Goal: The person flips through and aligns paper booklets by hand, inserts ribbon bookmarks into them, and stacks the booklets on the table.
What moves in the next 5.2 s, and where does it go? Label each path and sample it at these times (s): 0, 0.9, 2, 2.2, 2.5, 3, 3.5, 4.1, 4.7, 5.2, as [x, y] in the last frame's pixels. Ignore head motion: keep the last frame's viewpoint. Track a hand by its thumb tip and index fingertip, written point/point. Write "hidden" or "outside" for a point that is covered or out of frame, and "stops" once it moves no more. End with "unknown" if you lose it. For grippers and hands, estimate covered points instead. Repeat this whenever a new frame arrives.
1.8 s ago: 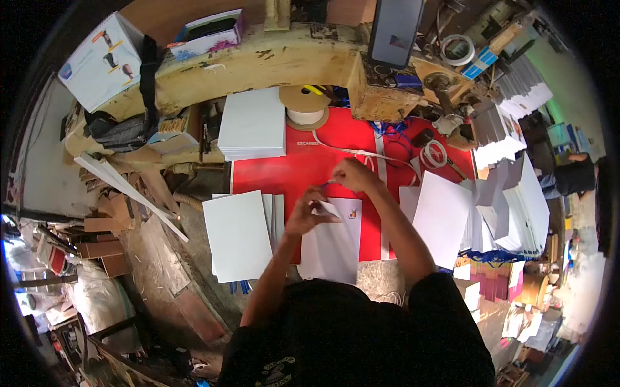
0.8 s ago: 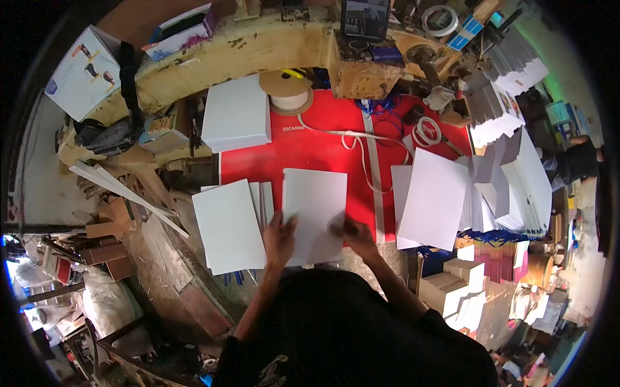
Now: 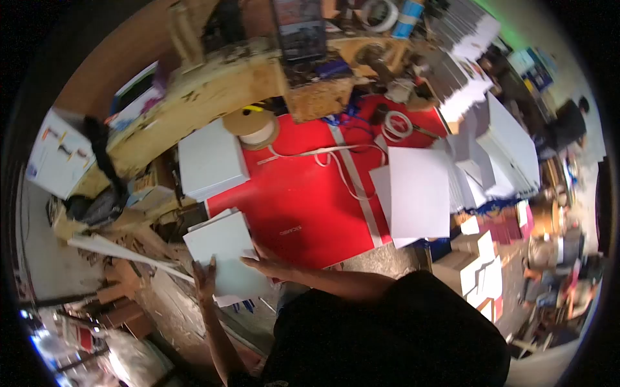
stack of white booklets with blue ribbons: [418, 193] [424, 196] [410, 198] [409, 198] [412, 196] [387, 232] [370, 218] [341, 228] [342, 225] [335, 227]
white booklet with blue ribbon: [419, 193] [430, 195] [411, 196] [410, 195] [413, 194] [388, 244] [389, 230] [351, 223] [348, 222] [339, 227]
small white card: [380, 184] [380, 184] [380, 184] [380, 184] [380, 184] [380, 184] [380, 184] [300, 312] hidden hidden
white tape strip: [326, 151] [326, 151] [281, 146] [284, 139] stops
left hand: [210, 261]/[198, 257] [423, 179]/[419, 155] [294, 133]/[290, 131] [346, 133]/[338, 120] [411, 136]/[405, 153] [348, 238]/[344, 235] [379, 271]/[362, 255] [306, 319]/[307, 318] [299, 301]/[294, 298] [296, 237]/[293, 224]
right hand: [243, 259]/[246, 229] [450, 228]/[439, 235] [433, 230]/[426, 222] [431, 231]/[424, 224] [430, 231]/[423, 225] [426, 234]/[431, 204] [397, 185]/[373, 169] [325, 192]/[295, 192] [369, 141]/[365, 131] [366, 182]/[342, 191]

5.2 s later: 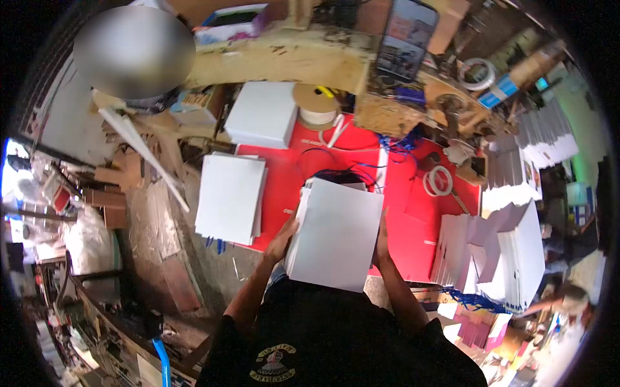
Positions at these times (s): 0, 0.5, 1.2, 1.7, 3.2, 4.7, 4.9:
white booklet with blue ribbon: [337, 234] [329, 234] [339, 240] [336, 243] [256, 212] [231, 207] [231, 207]
left hand: [296, 220]/[300, 209] [331, 247]/[336, 222] [356, 241]/[343, 190] [348, 221]/[336, 196] [217, 201]/[215, 196] [325, 254]/[300, 212] [322, 257]/[298, 215]
right hand: [384, 210]/[359, 206] [321, 178]/[316, 165] [358, 172]/[356, 169] [387, 193]/[387, 188] [339, 196]/[340, 190] [320, 190]/[321, 190] [322, 177]/[317, 177]

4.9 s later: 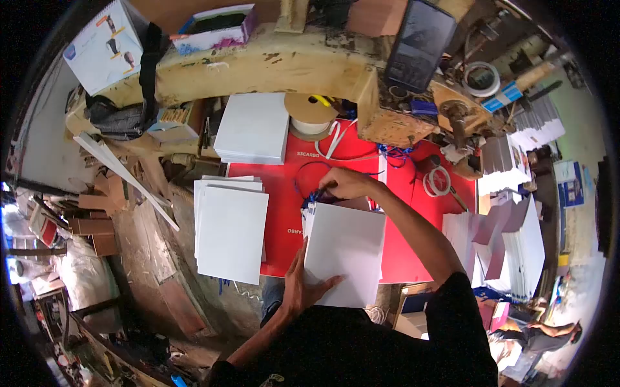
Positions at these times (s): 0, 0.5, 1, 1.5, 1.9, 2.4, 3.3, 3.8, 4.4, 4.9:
white booklet with blue ribbon: [345, 254] [345, 254] [348, 253] [346, 255] [348, 257] [351, 255] [231, 233] stops
white booklet with blue ribbon: hidden hidden hidden hidden hidden hidden [350, 261] [349, 259] [350, 258] [326, 252]
left hand: [339, 280]/[308, 239] [338, 283]/[311, 240] [333, 264]/[302, 240] [372, 243]/[360, 204] [375, 237]/[366, 209] [377, 218]/[370, 201] [205, 230]/[193, 221] [370, 239]/[363, 209] [372, 223]/[366, 209] [304, 256]/[292, 246]
right hand: [327, 195]/[322, 195] [322, 153]/[308, 136] [325, 199]/[312, 191] [344, 178]/[339, 178] [381, 186]/[381, 183] [352, 314]/[350, 311] [339, 198]/[335, 193] [373, 190]/[371, 188] [340, 317]/[341, 315] [360, 282]/[366, 270]

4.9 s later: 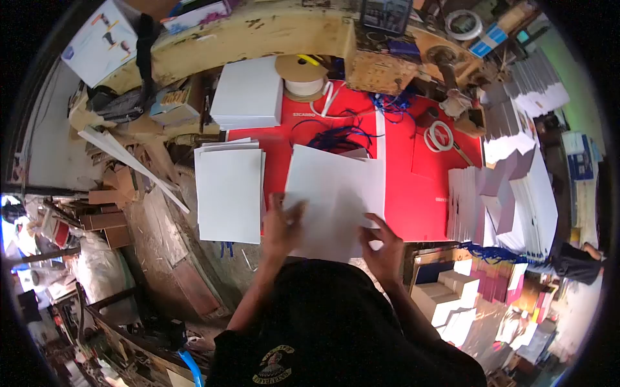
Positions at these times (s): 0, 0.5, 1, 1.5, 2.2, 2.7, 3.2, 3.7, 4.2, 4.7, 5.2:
white booklet with blue ribbon: [325, 204] [228, 195] [228, 195] [228, 195] [228, 195] [228, 195] [228, 195] [228, 195] hidden hidden hidden
white booklet with blue ribbon: hidden [345, 205] [347, 209] [347, 208] [339, 216] [347, 207] [346, 208] [362, 210] [227, 189] [220, 195] [220, 195]
left hand: [300, 206]/[288, 197] [241, 184]/[230, 171] [367, 189]/[363, 154] [370, 187]/[365, 152] [354, 180]/[343, 153] [340, 205]/[306, 172] [347, 219]/[311, 181] [352, 206]/[328, 180] [187, 180]/[182, 174] [363, 195]/[354, 162] [362, 190]/[355, 155]
right hand: [360, 232]/[367, 219] [325, 142]/[324, 138] [380, 143]/[382, 141] [381, 145]/[381, 141] [377, 245]/[372, 243] [415, 163]/[421, 153] outside [382, 1]/outside [365, 46]/[372, 36] [319, 144]/[315, 141] [387, 145]/[390, 145]

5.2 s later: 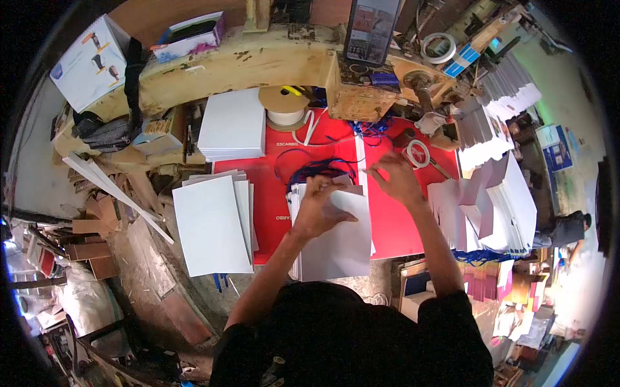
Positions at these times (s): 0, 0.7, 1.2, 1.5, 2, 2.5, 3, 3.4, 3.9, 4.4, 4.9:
white booklet with blue ribbon: [334, 233] [340, 228] [223, 227] [217, 226] [217, 226] [217, 226] hidden hidden hidden hidden hidden
white booklet with blue ribbon: hidden hidden [329, 229] [329, 229] [335, 235] [340, 227] [246, 223] [217, 224] stops
left hand: [349, 215]/[341, 183] [336, 202]/[327, 182] [194, 220]/[193, 217] [295, 221]/[290, 203] [347, 207]/[340, 188] [355, 196]/[347, 186] [213, 220]/[208, 215] [310, 216]/[304, 196] [338, 207]/[331, 188] [329, 195]/[320, 185] [301, 207]/[282, 194]
right hand: [370, 171]/[373, 170] [375, 246]/[382, 236] [322, 186]/[318, 179] [307, 169]/[300, 166] [374, 193]/[372, 191] [355, 273]/[356, 267] [324, 210]/[321, 198] [308, 167]/[302, 165] [375, 190]/[373, 186] [359, 274]/[354, 271] [369, 237]/[375, 230]

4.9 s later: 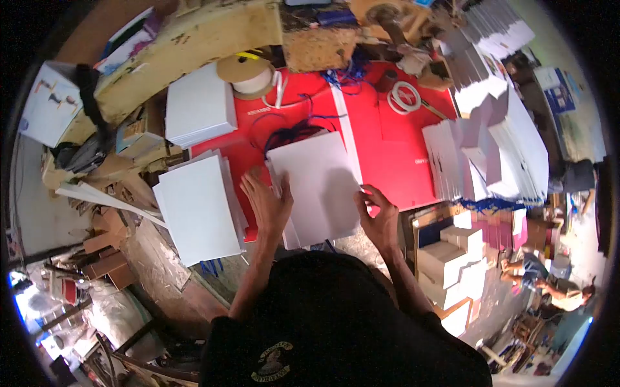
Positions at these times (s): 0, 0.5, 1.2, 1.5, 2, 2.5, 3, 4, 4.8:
white booklet with blue ribbon: [316, 190] [196, 211] [195, 211] [195, 211] [195, 211] hidden hidden hidden hidden
white booklet with blue ribbon: hidden [308, 195] [314, 197] [317, 199] [314, 190] [196, 211] [193, 215] [193, 215] hidden
white booklet with blue ribbon: hidden hidden hidden hidden hidden [301, 195] [304, 195] [318, 187] [202, 198]
left hand: [277, 175]/[253, 166] [165, 214]/[164, 213] [334, 176]/[314, 140] [323, 164]/[301, 148] [289, 184]/[266, 172] [161, 214]/[158, 209] [324, 181]/[310, 158] [325, 155]/[308, 138] [176, 216]/[169, 214]
right hand: [357, 196]/[364, 187] [281, 137]/[275, 129] [347, 125]/[346, 123] [362, 233]/[355, 233] [355, 199]/[360, 184] [289, 159]/[277, 150] [282, 125]/[278, 125] [333, 249]/[336, 247] [307, 180]/[304, 165]

